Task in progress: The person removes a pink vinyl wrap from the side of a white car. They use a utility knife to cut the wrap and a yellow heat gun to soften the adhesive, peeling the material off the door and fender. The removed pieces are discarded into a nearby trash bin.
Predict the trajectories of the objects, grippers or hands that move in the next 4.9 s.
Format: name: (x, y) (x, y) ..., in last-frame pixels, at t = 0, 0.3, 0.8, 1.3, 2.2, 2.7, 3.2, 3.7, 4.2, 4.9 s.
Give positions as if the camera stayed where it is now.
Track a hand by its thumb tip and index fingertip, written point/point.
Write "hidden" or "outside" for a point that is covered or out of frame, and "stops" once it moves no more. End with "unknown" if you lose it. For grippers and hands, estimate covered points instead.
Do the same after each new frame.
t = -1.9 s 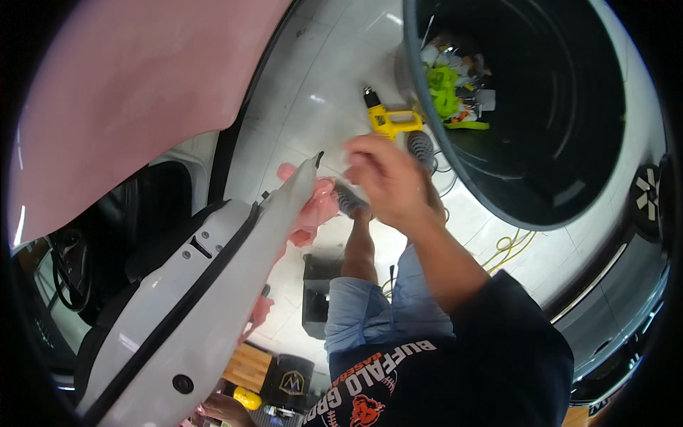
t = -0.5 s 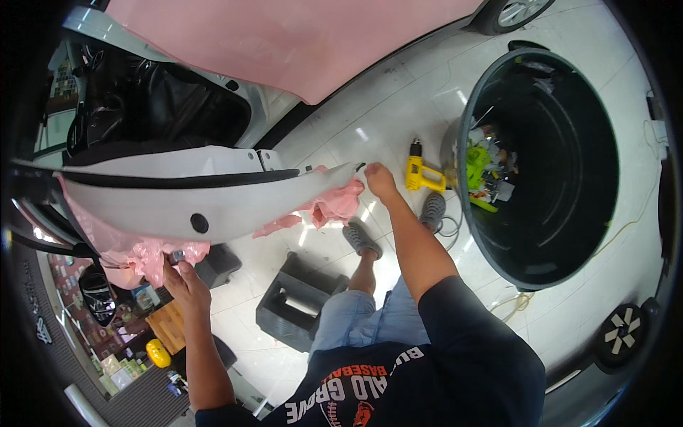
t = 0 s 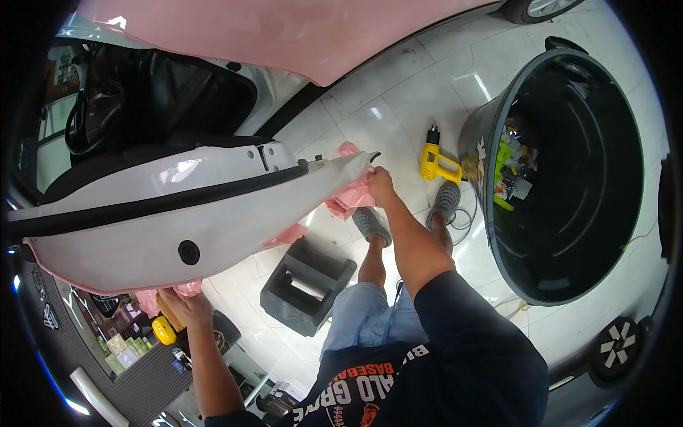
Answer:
long torn strip of pink vinyl: (351, 193) (361, 202) (395, 256) (472, 367) (610, 210) (517, 225) stops
car front door: (160, 230) (167, 229) (149, 231) (147, 254) (131, 246) (137, 256) (143, 264) (139, 263) stops
ragged sheet of pink vinyl wrap: (155, 296) (165, 291) (139, 262) (154, 246) (141, 232) (144, 243) (152, 252) (151, 253) (151, 260) (148, 260)
left hand: (177, 287)/(158, 263) (181, 281)/(167, 258) (199, 274)/(188, 254) (210, 268)/(195, 268) (206, 263)/(189, 251) (210, 272)/(193, 261) (220, 280)/(199, 267) (220, 282)/(201, 270) (217, 277)/(201, 271) (213, 274)/(200, 269)
right hand: (367, 173)/(368, 175) (378, 181)/(381, 182) (434, 252)/(436, 256) (569, 379)/(561, 378) (635, 261)/(636, 247) (322, 246)/(324, 229) (256, 274)/(267, 271) (257, 278)/(268, 270) (241, 283)/(250, 293) (227, 287)/(236, 303)

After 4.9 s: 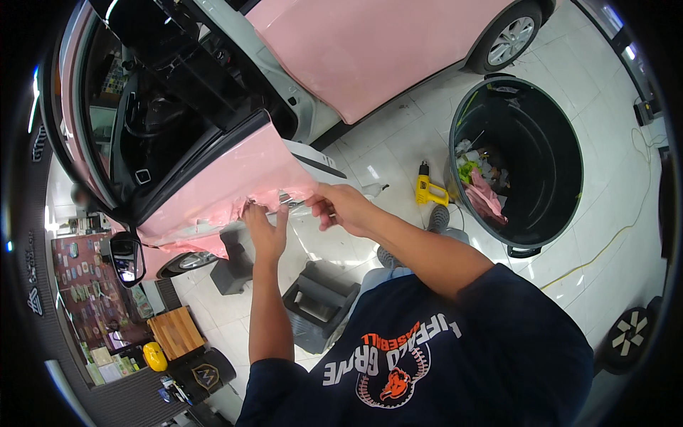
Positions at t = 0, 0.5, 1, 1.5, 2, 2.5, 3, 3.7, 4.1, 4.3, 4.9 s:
car front door: (224, 192) (219, 192) (219, 194) (218, 186) (221, 191) (213, 192) (219, 198) (225, 211) (223, 219) (223, 222) (218, 195)
ragged sheet of pink vinyl wrap: (245, 181) (243, 184) (242, 190) (241, 185) (240, 184) (231, 183) (239, 187) (239, 208) (246, 213) (241, 212) (225, 192)
left hand: (285, 208)/(270, 210) (282, 211)/(259, 204) (284, 216)/(263, 204) (288, 212)/(269, 206) (287, 210)/(267, 207) (279, 208)/(264, 201) (295, 210)/(279, 202) (294, 226)/(280, 220) (293, 241)/(275, 229) (283, 239)/(269, 231) (216, 208)/(228, 201)
right hand: (315, 188)/(314, 205) (307, 197)/(304, 213) (298, 229)/(307, 235) (303, 185)/(304, 204) (308, 176)/(307, 192) (375, 183)/(372, 194) (302, 172)/(300, 185) (293, 228)/(305, 243) (330, 233)/(327, 232) (323, 220)/(323, 212) (323, 164)/(318, 156)

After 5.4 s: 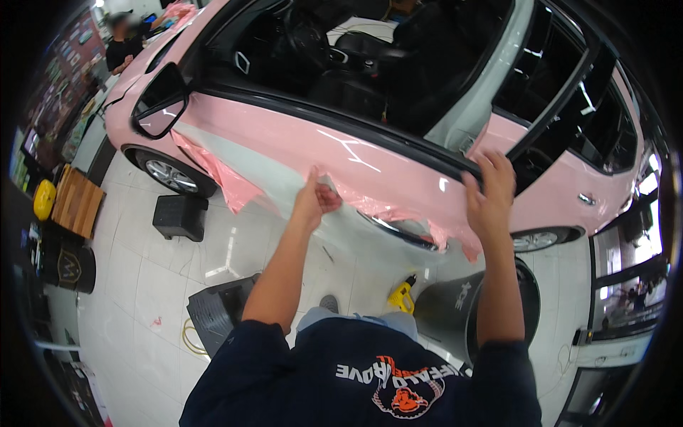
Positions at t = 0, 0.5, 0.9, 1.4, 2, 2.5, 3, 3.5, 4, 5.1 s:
car front door: (331, 160) (371, 161) (430, 175) (415, 188) (415, 193) (404, 190) (406, 195) (406, 191) (413, 191) (406, 186)
ragged sheet of pink vinyl wrap: (357, 171) (390, 171) (423, 185) (431, 210) (429, 210) (433, 212) (437, 216) (432, 211) (433, 210) (412, 207)
left hand: (318, 173)/(327, 187) (310, 158)/(315, 170) (345, 143)/(335, 137) (447, 145)/(432, 149) (456, 152)/(441, 149) (456, 150)/(438, 146) (454, 153)/(432, 145) (452, 145)/(432, 140) (454, 146)/(436, 141) (445, 139)/(435, 132)
right hand: (471, 178)/(481, 158) (504, 207)/(498, 207) (473, 225)/(462, 221) (472, 252)/(464, 254) (471, 243)/(459, 260) (472, 248)/(464, 258) (471, 270)/(469, 266) (464, 263)/(472, 247) (463, 265)/(473, 246) (446, 271)/(453, 252)

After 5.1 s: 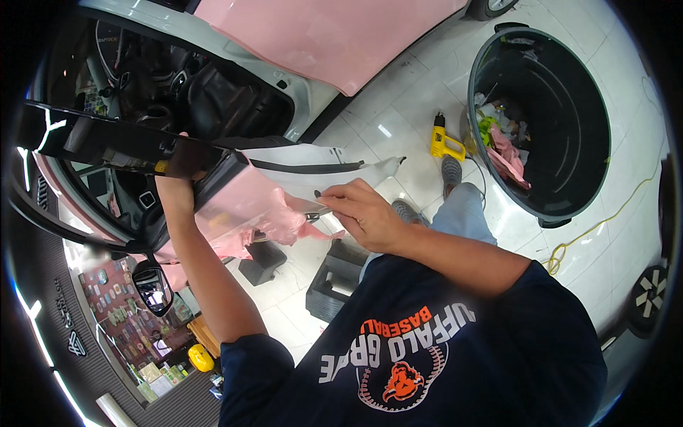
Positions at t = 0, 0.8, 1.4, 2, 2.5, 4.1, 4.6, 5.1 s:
car front door: (219, 208) (215, 213) (242, 195) (251, 191) (256, 185) (239, 174) (239, 148) (226, 140)
ragged sheet of pink vinyl wrap: (240, 213) (240, 212) (228, 218) (227, 224) (216, 224) stops
left hand: (182, 143)/(185, 134) (181, 143)/(187, 141) (191, 137)/(194, 140) (185, 135)/(195, 140) (191, 131)/(202, 138) (174, 150)/(175, 147) (186, 127)/(164, 122) (185, 145)/(183, 137)
right hand: (340, 214)/(319, 196) (340, 222)/(314, 200) (296, 192)/(310, 186) (284, 197)/(307, 218) (448, 201)/(453, 203) (454, 243)/(451, 234) (461, 225)/(462, 211) (438, 233)/(442, 224)

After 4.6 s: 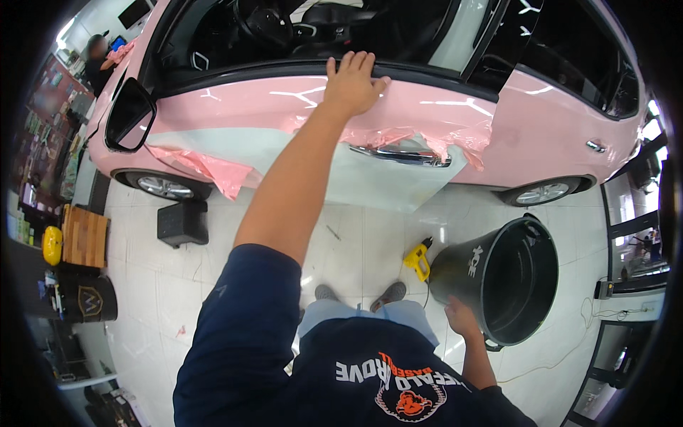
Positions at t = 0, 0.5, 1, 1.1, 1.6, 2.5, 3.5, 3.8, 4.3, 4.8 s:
car front door: (315, 128) (303, 107) stops
ragged sheet of pink vinyl wrap: (357, 120) (357, 120) (357, 120) (338, 80) (334, 81) (319, 86) (300, 95) (302, 90) (307, 99) (313, 96)
left hand: (380, 80)/(364, 52) (344, 82)/(341, 74) (323, 95)/(335, 102) (325, 93)/(335, 103) (345, 95)/(350, 106) (293, 95)/(313, 104) (275, 102)/(287, 113) (279, 94)/(284, 106) (268, 91)/(283, 93) (287, 94)/(293, 92)
right hand: (447, 311)/(449, 303) (421, 311)/(422, 307) (386, 115)/(378, 119) (373, 111)/(363, 119) (364, 94)/(358, 109) (361, 99)/(356, 114) (302, 93)/(297, 99) (305, 88)/(297, 95) (295, 97)/(292, 114) (299, 92)/(302, 107)

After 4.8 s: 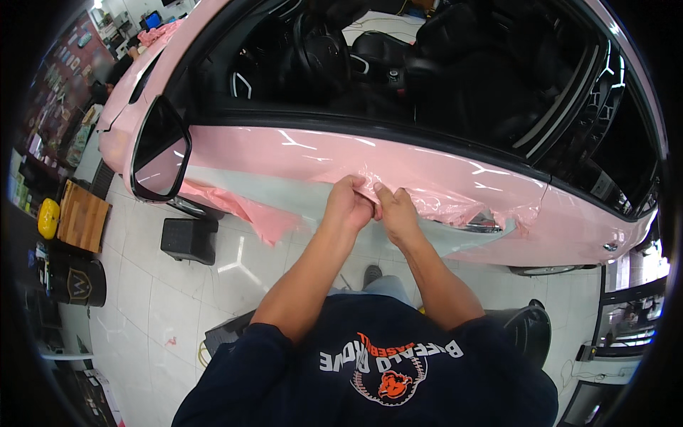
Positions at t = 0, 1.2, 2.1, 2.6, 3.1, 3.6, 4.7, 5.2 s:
yellow heat gun: (424, 318) (424, 318) (424, 314) (418, 312) (426, 358) (477, 331) (481, 315) (447, 307)
slim utility knife: (346, 282) (346, 282) (342, 283) (340, 290) (278, 381) hidden hidden hidden
ragged sheet of pink vinyl wrap: (379, 176) (395, 151) hidden hidden (390, 155) (390, 155) (390, 159) (375, 152)
left hand: (359, 178)/(365, 176) (359, 170)/(367, 164) (346, 288)/(343, 291) (336, 295)/(331, 298) (279, 382)/(278, 383) (289, 350)/(296, 345) (365, 176)/(374, 176) (365, 180)/(380, 174)
right hand: (376, 185)/(375, 202) (408, 372)/(407, 370) (417, 336)/(424, 329) (408, 328)/(412, 328) (411, 362)/(418, 349) (457, 348)/(468, 332) (451, 338)/(460, 313) (408, 325)/(421, 302)

